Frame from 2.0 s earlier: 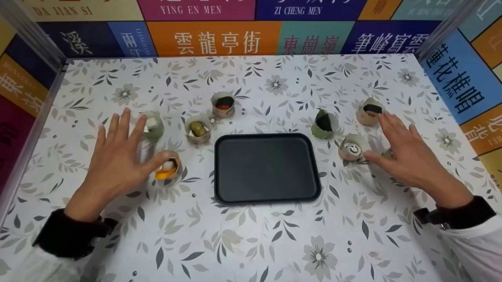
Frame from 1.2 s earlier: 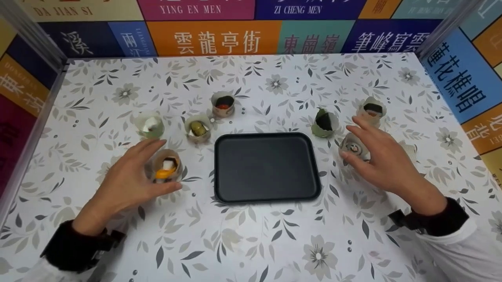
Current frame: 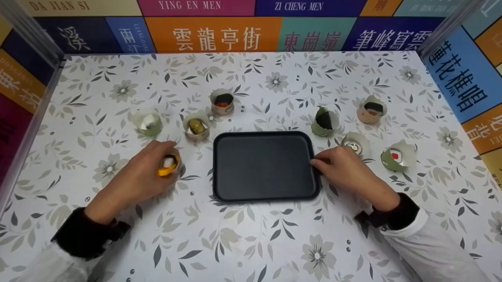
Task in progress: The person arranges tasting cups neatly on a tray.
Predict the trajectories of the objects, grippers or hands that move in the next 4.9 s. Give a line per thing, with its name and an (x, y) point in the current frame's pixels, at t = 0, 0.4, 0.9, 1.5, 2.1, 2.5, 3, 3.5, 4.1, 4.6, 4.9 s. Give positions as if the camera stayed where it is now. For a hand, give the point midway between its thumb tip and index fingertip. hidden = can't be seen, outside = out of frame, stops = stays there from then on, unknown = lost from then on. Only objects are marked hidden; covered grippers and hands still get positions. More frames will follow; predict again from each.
brown paper cup with orange and white sushi: (168, 164) (170, 163) (180, 156) (224, 145) (266, 141) (281, 136) (298, 139) stops
left hand: (182, 158) (183, 160) (194, 152) (236, 143) (273, 140) (287, 138) (301, 140) (306, 141) (309, 138) (296, 135) (272, 131)

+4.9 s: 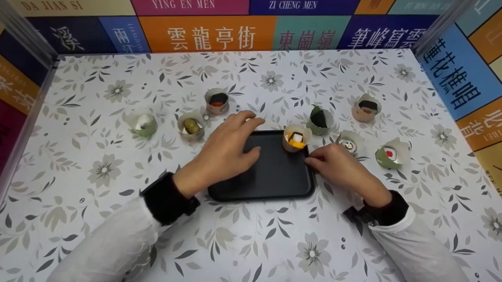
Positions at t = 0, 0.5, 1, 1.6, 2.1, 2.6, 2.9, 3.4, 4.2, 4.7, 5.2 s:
brown paper cup with olive-green food: (191, 127) (191, 127) (191, 127) (192, 127) (193, 126) (200, 125) (218, 125) (250, 123) (273, 134) (275, 137) (275, 139)
left hand: (266, 130) (216, 118) (196, 119) (202, 123) (202, 124) (209, 124) (226, 123) (258, 122) (277, 133) stops

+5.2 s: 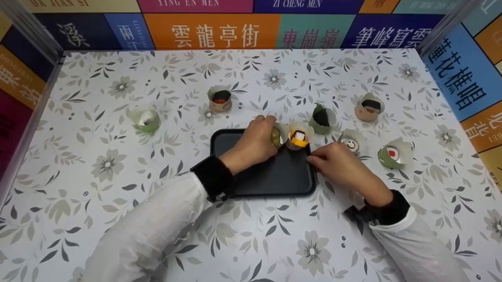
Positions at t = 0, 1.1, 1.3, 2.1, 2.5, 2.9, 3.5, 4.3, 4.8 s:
green paper cup with white food: (146, 120) (146, 120) (146, 120) (146, 120) (146, 120) (147, 117) (148, 115) (179, 116) (199, 120)
left hand: (279, 135) (254, 124) (243, 124) (172, 114) (152, 108) (156, 111) (156, 112) (189, 110) (209, 115)

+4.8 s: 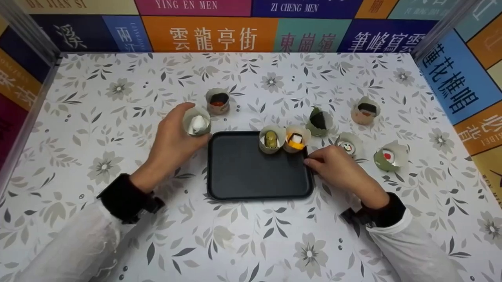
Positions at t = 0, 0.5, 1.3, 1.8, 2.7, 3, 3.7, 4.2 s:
green paper cup with white food: (197, 123) (217, 126) (246, 136) (249, 139) stops
left hand: (207, 118) (230, 121) (252, 132) (255, 135) (252, 136) (232, 130) (208, 114) (221, 99)

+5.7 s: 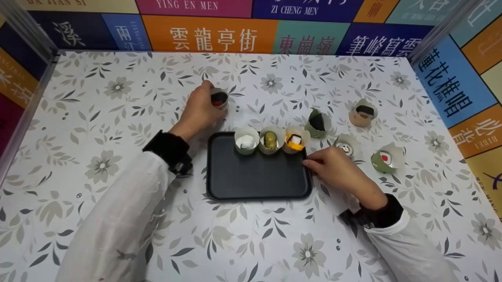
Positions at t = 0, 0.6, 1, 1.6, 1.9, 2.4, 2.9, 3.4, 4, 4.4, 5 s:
brown paper cup with red roe seaweed sushi: (218, 99) (216, 106) (219, 123) (221, 137) stops
left hand: (225, 99) (223, 104) (225, 119) (227, 134) (228, 138) (228, 139) (220, 134) (211, 160) (213, 164) stops
right hand: (311, 163) (310, 164) (311, 163) (311, 163) (311, 163) (311, 163) (311, 163) (310, 163) (312, 163) (315, 159) (374, 148)

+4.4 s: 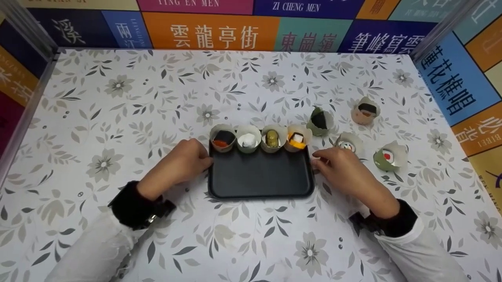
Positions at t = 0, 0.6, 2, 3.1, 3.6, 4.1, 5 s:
green paper cup with red-centered sushi roll: (389, 157) (389, 157) (390, 157) (389, 147) (367, 149) (339, 156) (317, 161)
right hand: (317, 157) (377, 147) (390, 153) (389, 143) (366, 145) (338, 152) (317, 157)

